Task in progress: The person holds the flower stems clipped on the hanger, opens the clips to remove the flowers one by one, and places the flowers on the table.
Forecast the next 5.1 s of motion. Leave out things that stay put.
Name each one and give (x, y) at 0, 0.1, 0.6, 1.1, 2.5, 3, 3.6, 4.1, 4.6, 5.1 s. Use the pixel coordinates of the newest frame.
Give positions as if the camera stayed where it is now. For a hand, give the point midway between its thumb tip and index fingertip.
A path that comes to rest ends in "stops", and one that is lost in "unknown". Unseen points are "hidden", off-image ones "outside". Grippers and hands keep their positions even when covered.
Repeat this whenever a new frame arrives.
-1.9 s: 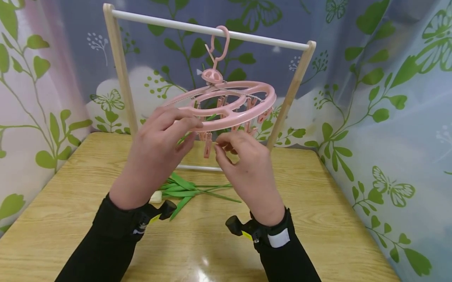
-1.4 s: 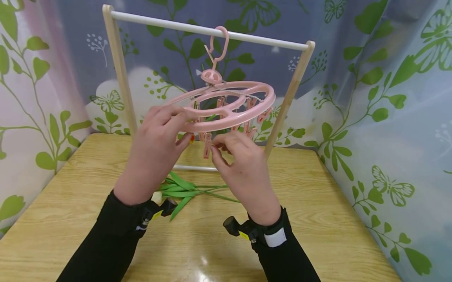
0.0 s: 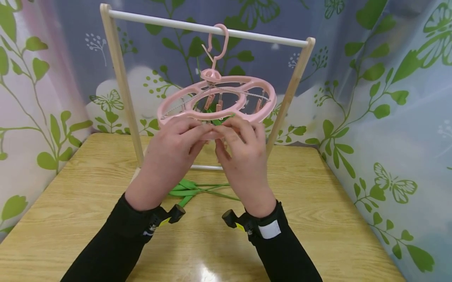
pink artificial tulip: (215, 123) (215, 123) (215, 123) (215, 123) (215, 123) (215, 123) (215, 123) (210, 162) (207, 162) (191, 163)
left hand: (213, 135) (211, 134) (209, 135) (206, 132) (209, 131) (206, 129) (213, 140) (209, 166) (206, 166) (193, 167)
right hand: (217, 133) (219, 132) (220, 132) (223, 130) (222, 130) (226, 127) stops

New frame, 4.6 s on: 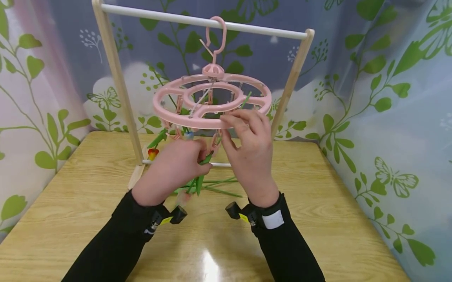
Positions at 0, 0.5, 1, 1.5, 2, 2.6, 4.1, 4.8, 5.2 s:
pink artificial tulip: (206, 159) (190, 160) (182, 159) (183, 156) (190, 158) stops
left hand: (205, 163) (191, 165) (186, 162) (191, 162) (196, 162) (198, 158) (193, 157) stops
right hand: (224, 123) (224, 123) (222, 124) (226, 127) (225, 150) (215, 146) (224, 157) stops

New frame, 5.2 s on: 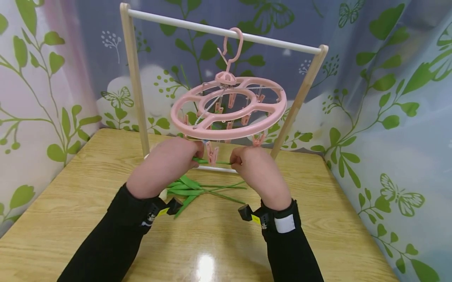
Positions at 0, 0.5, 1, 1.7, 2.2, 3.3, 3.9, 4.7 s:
pink artificial tulip: (201, 161) (201, 163) (200, 164) (202, 166) (202, 166) (202, 169) (202, 171) (201, 175)
left hand: (202, 163) (200, 162) (200, 162) (200, 165) (200, 163) (198, 168) (198, 170) (199, 172)
right hand: (231, 164) (229, 165) (229, 165) (228, 167) (228, 168) (227, 170) (226, 172) (227, 175)

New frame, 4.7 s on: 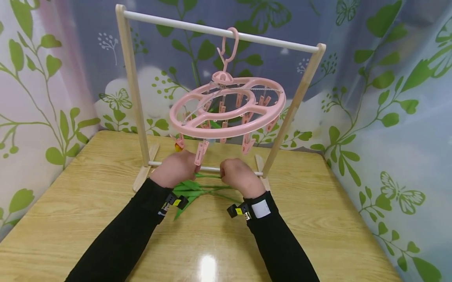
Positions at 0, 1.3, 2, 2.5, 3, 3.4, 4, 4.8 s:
pink artificial tulip: (200, 175) (199, 183) (198, 185) (199, 188) (199, 188) (192, 187) stops
left hand: (198, 173) (197, 175) (196, 181) (195, 182) (194, 184) (196, 178) (182, 172) (211, 142)
right hand: (226, 175) (223, 180) (224, 182) (223, 184) (223, 184) (215, 183) (211, 177) (219, 163)

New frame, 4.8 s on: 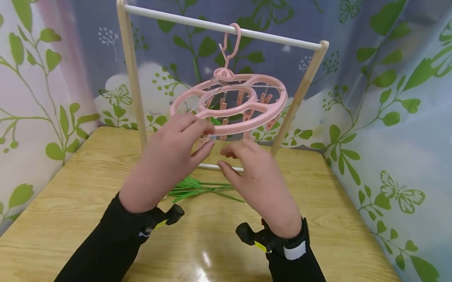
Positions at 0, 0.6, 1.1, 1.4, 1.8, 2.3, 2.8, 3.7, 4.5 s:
pink round clip hanger: (228, 100) (226, 102) (222, 103) (223, 103) (219, 102) (218, 102) (216, 102) (214, 101) (218, 103)
left hand: (212, 139) (213, 127) (212, 127) (214, 128) (207, 125) (217, 128) (207, 129) (208, 126) (212, 127)
right hand: (221, 160) (241, 130) (240, 126) (233, 128) (244, 123) (232, 128) (245, 123) (239, 125) (232, 127)

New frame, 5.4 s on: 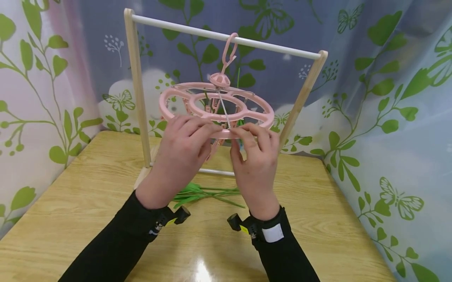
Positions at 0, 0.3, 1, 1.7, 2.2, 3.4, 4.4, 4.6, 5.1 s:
left hand: (216, 133) (211, 130) (213, 131) (214, 132) (208, 129) (215, 128) (218, 131) (217, 131) (208, 128)
right hand: (235, 133) (245, 129) (239, 131) (234, 132) (244, 128) (237, 132) (239, 132) (238, 132) (245, 130)

